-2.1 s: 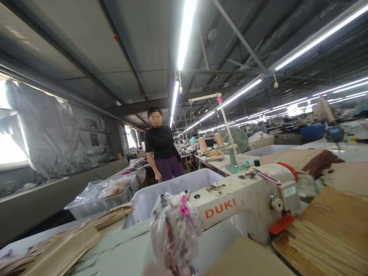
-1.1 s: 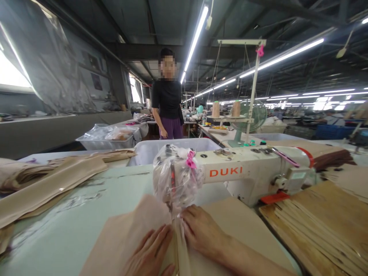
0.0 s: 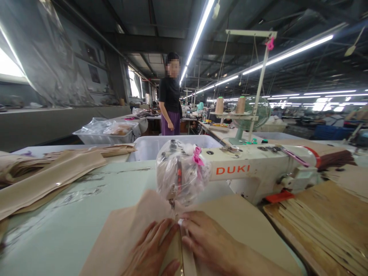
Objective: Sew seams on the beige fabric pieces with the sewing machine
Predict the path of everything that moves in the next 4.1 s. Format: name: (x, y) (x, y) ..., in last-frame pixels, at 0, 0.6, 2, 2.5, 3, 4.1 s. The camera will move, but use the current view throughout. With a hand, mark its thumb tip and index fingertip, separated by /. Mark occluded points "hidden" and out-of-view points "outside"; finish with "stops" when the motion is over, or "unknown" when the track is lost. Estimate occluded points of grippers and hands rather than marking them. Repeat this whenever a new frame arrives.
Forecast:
beige fabric panel with zipper: (179, 236) (182, 227) (179, 218) (180, 220) (181, 222) (182, 224)
left hand: (175, 259)/(178, 228) (173, 247)/(176, 221) unknown
right hand: (189, 236)/(181, 222) (195, 208)/(187, 199) (181, 222)/(176, 210) unknown

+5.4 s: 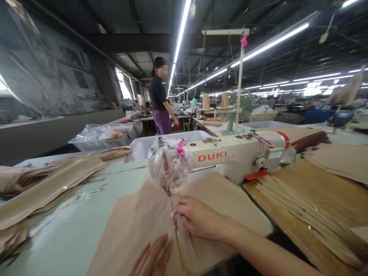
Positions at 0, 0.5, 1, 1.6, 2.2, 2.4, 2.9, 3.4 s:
beige fabric panel with zipper: (174, 219) (177, 231) (176, 232) (178, 232) (179, 228) (177, 231) (175, 237) (175, 235)
right hand: (183, 216)/(170, 217) (202, 248)/(192, 234) (199, 266)/(186, 257) outside/(185, 269) outside/(181, 264) (187, 273)/(182, 274) (188, 275)/(179, 266) outside

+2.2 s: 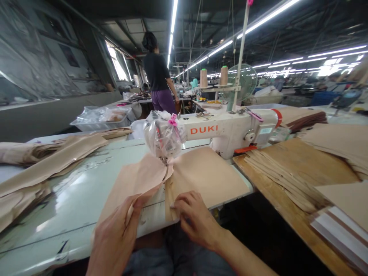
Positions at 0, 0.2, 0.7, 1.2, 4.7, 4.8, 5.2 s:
beige fabric panel with zipper: (171, 184) (170, 185) (168, 189) (167, 187) (164, 170) stops
left hand: (143, 204)/(145, 197) (144, 195)/(147, 194) (143, 193)/(151, 190) (146, 195)/(153, 193) unknown
right hand: (185, 216)/(172, 207) (178, 213)/(174, 213) (179, 216)/(172, 209) (174, 214)/(171, 214) (170, 167)/(167, 160) (168, 168)/(166, 159) (167, 164)/(167, 156)

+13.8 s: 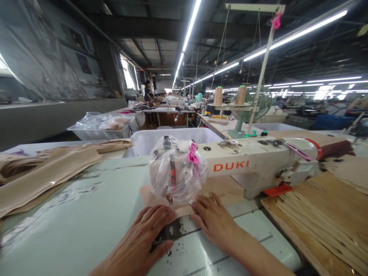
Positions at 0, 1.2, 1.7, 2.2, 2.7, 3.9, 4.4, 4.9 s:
beige fabric panel with zipper: (193, 196) (193, 200) (193, 199) (195, 198) (194, 195) (195, 193) (216, 263) outside
left hand: (168, 240)/(176, 213) (170, 246)/(173, 209) (171, 247)/(174, 209) (169, 244)/(176, 212) (168, 243)/(174, 209) outside/(170, 247) unknown
right hand: (197, 214)/(193, 206) (301, 135)/(305, 146) unknown

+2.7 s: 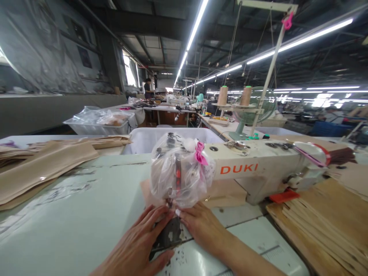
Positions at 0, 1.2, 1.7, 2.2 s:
beige fabric panel with zipper: (195, 198) (197, 196) outside outside
left hand: (167, 251)/(174, 213) outside/(170, 257) unknown
right hand: (180, 222)/(171, 213) (218, 217)/(214, 206) outside outside

